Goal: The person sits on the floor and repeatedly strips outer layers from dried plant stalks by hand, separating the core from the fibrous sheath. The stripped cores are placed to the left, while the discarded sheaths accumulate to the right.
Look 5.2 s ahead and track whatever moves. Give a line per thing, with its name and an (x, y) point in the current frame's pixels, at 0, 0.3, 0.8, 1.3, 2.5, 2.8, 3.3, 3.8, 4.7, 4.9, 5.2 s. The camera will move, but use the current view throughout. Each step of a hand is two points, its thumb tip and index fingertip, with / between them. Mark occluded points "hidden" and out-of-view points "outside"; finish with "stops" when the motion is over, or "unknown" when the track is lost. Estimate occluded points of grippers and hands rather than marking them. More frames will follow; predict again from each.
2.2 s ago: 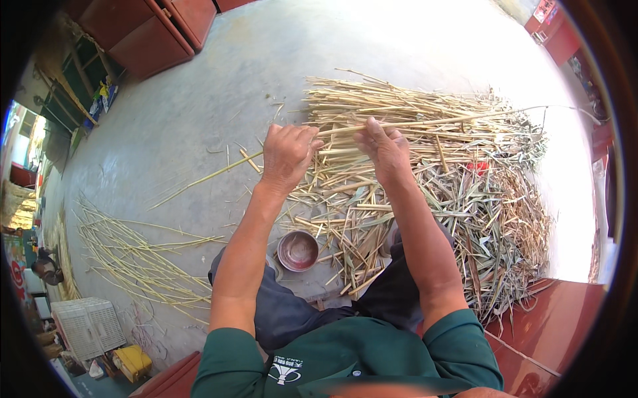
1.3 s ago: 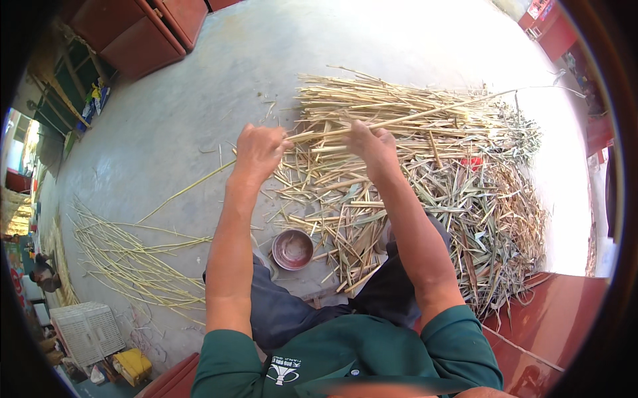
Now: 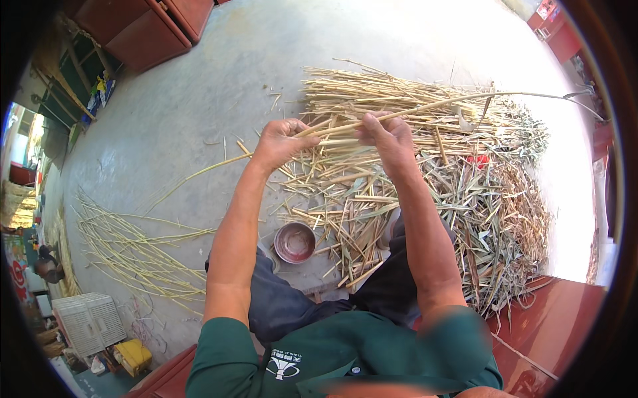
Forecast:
long thin yellow-green stalk with leafy tip: (321, 132) (322, 143) (314, 130) (310, 134) (301, 139) (300, 125) (299, 128) (295, 134) (301, 144) (304, 141) (306, 143)
short dried sheath strips: (314, 128) (261, 95) hidden hidden hidden hidden hidden hidden hidden hidden hidden
left hand: (317, 139)/(313, 136) (280, 108)/(275, 110) (306, 137)/(301, 132) (339, 140)/(333, 132) (326, 140)/(322, 132) (318, 130)/(316, 127) (293, 133)/(292, 129) (323, 134)/(321, 131) (333, 141)/(329, 140) (321, 139)/(318, 138) (341, 141)/(337, 137)
right hand: (367, 115)/(361, 118) (379, 120)/(375, 122) (372, 116)/(368, 121) (368, 118)/(359, 121) (364, 120)/(363, 121) (376, 112)/(374, 115) (372, 121)/(369, 118) (364, 126)/(359, 128) (358, 129)/(356, 127) (370, 123)/(370, 120) (357, 127)/(356, 126)

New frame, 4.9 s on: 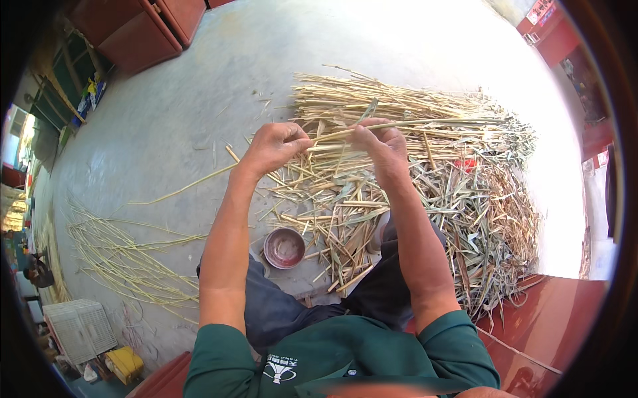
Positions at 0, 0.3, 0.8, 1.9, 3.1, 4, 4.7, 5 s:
long thin yellow-green stalk with leafy tip: (294, 146) (297, 148) (290, 150) (263, 150) (131, 202) hidden hidden hidden
handful of dried leaf and sheath scraps: hidden hidden hidden hidden hidden (340, 183) (431, 211) (447, 201)
left hand: (311, 144)/(308, 143) (331, 146)/(327, 142) (331, 143)/(328, 141) (294, 145)/(288, 142) (234, 188)/(232, 188) (244, 225)/(241, 213) (271, 236)/(268, 223) (278, 234)/(274, 221)
right hand: (360, 128)/(359, 126) (347, 133)/(346, 131) (352, 132)/(351, 132) (395, 117)/(395, 115) (451, 110)/(440, 106) (337, 181)/(341, 175) (434, 228)/(431, 219) (445, 215)/(447, 213)

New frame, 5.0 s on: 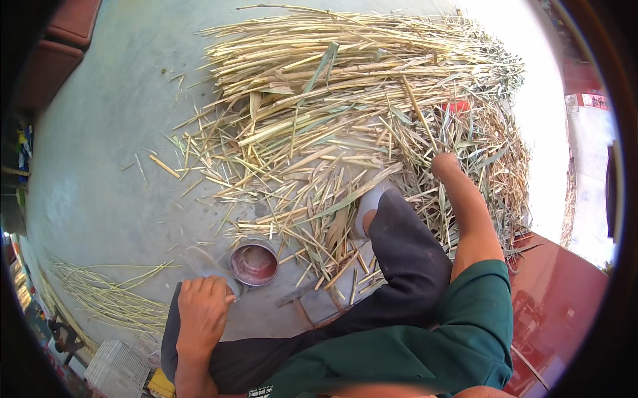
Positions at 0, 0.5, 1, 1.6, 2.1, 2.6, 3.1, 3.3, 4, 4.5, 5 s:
long straw-colored dried stalk: hidden hidden hidden (375, 102) (347, 74) (285, 201) (293, 188) (271, 193) (220, 196) (209, 200) (202, 209)
left hand: (235, 299)/(224, 290) (236, 303)/(226, 286) (239, 299)/(228, 285) (239, 298)/(229, 283) (217, 278)/(206, 262) (171, 252)/(159, 245) (158, 262)/(141, 257) (156, 258)/(131, 248) (178, 248)/(168, 247) (151, 238)/(146, 232) (189, 233)/(172, 223)
right hand: (438, 178)/(440, 173) (349, 134)/(350, 137) (363, 115)/(362, 118) (376, 101)/(370, 100) (347, 72)/(340, 76) (232, 178)/(231, 184) (275, 147)/(269, 159) (253, 154)/(245, 169) (260, 152)/(249, 160) (242, 162)/(235, 164) (227, 175)/(220, 185)

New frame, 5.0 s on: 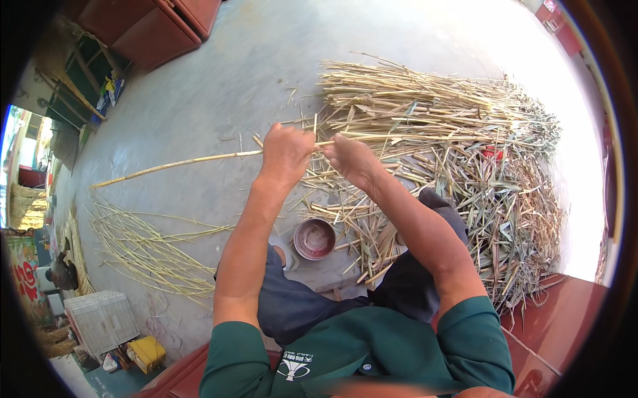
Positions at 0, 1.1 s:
long straw-colored dried stalk: (321, 144) (303, 145)
right hand: (338, 136)/(332, 141) (351, 135)/(348, 143)

